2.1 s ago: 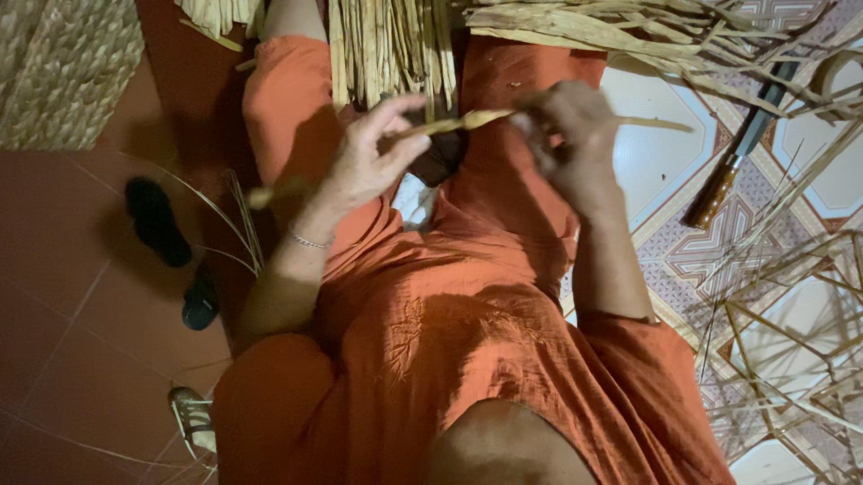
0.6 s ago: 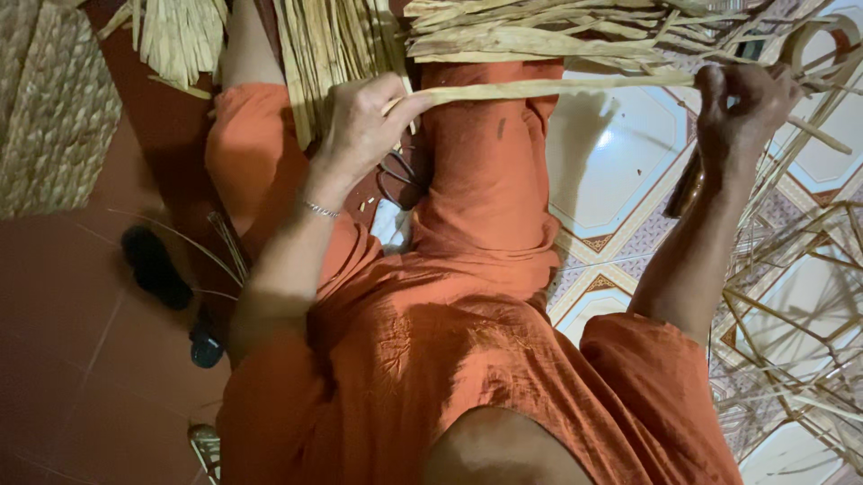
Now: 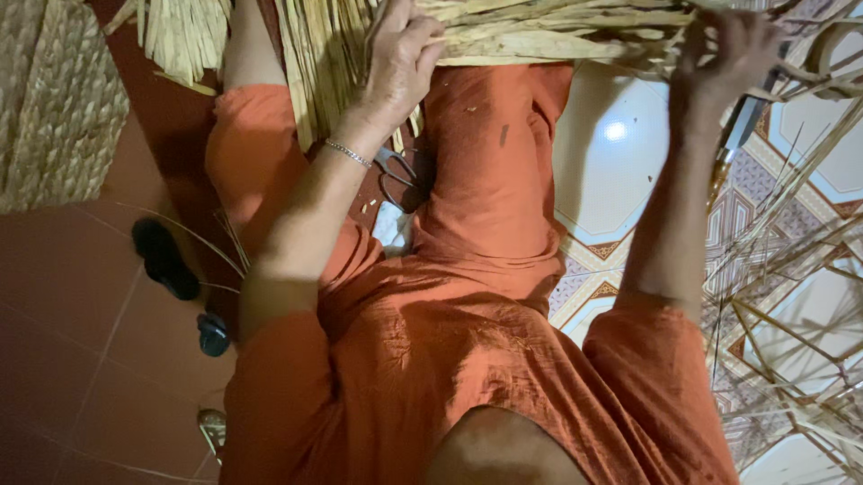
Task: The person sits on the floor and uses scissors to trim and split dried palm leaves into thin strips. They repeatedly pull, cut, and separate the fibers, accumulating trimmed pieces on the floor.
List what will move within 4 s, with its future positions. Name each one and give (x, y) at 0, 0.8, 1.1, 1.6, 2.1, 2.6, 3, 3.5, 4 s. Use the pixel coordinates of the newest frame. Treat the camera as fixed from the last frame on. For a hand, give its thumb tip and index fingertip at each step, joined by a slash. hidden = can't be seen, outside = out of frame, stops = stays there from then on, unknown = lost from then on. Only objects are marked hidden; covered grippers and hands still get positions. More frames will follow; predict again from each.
dark metal scissors: (396, 172) (396, 172) (396, 172) (396, 172) (396, 172) (383, 170) (395, 171) (390, 175) (408, 155)
small bunch of dried leaf strips: hidden hidden hidden (358, 96) (297, 86) (259, 84) (248, 88) (304, 101) (317, 101)
left hand: (442, 45)/(436, 26) (301, 97)/(305, 91) (310, 103)/(314, 97) (340, 113)/(345, 99) (304, 104)/(314, 94) (258, 103)/(281, 96) (260, 107)/(269, 107) (321, 128)/(316, 123) (331, 126)/(326, 123)
right hand: (701, 31)/(694, 23) (371, 99)/(389, 87) (379, 98)/(386, 98) (375, 112)/(376, 132) (398, 186)/(400, 149) (394, 188)/(389, 160) (378, 200)/(370, 165) (355, 197)/(353, 127) (374, 172)/(372, 129)

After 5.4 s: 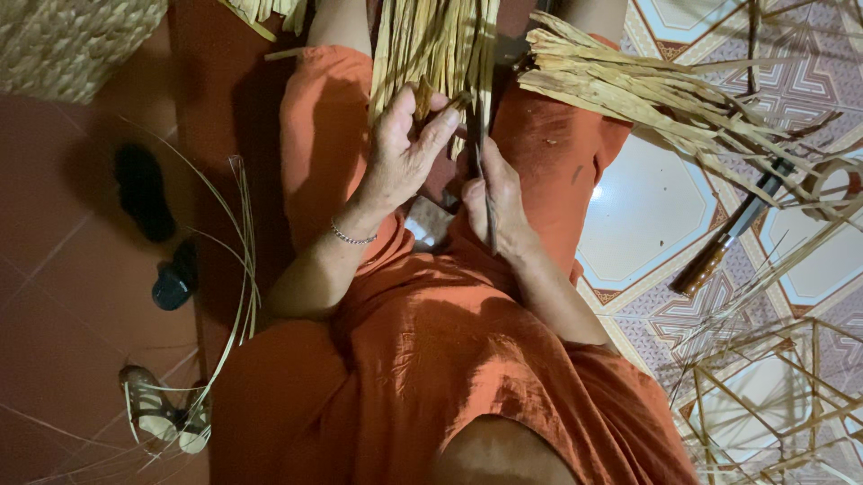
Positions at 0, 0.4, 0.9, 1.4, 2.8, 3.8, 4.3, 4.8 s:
dark metal scissors: (483, 168) (479, 157) (440, 148) (431, 153) (441, 177) stops
small bunch of dried leaf strips: (434, 81) (440, 82) (383, 87) (355, 74) (562, 134) (646, 109) hidden hidden
left hand: (452, 115)/(445, 107) (458, 119)/(449, 119) (327, 56)/(327, 33) (217, 76)/(254, 48) (432, 106)/(433, 91) (382, 42)/(379, 41) (403, 88)/(403, 90) (403, 87)/(403, 79)
right hand: (472, 170)/(469, 129) (473, 173)/(469, 136) (428, 168)/(448, 134) (438, 180)/(447, 137) (646, 132)/(638, 130) (677, 126)/(660, 139) (508, 141)/(505, 149) (483, 105)/(480, 97)

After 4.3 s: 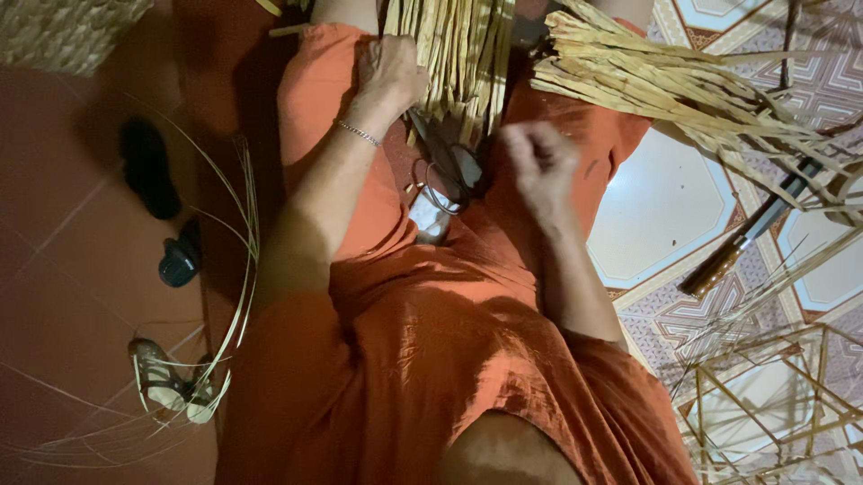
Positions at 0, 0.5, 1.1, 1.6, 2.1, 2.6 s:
wide dried palm leaf strip: hidden (421, 60) (370, 108) (377, 125) (378, 138) (408, 145)
left hand: (408, 72)/(407, 74) (406, 74)/(406, 65) (297, 129)/(304, 108) (305, 117)/(310, 97) (319, 136)/(324, 122) (356, 141)/(360, 152)
right hand: (515, 134)/(512, 143) (490, 97)/(487, 88) (416, 99)/(397, 79) (416, 131)/(407, 129) (413, 141)/(403, 130) (438, 135)/(434, 137)

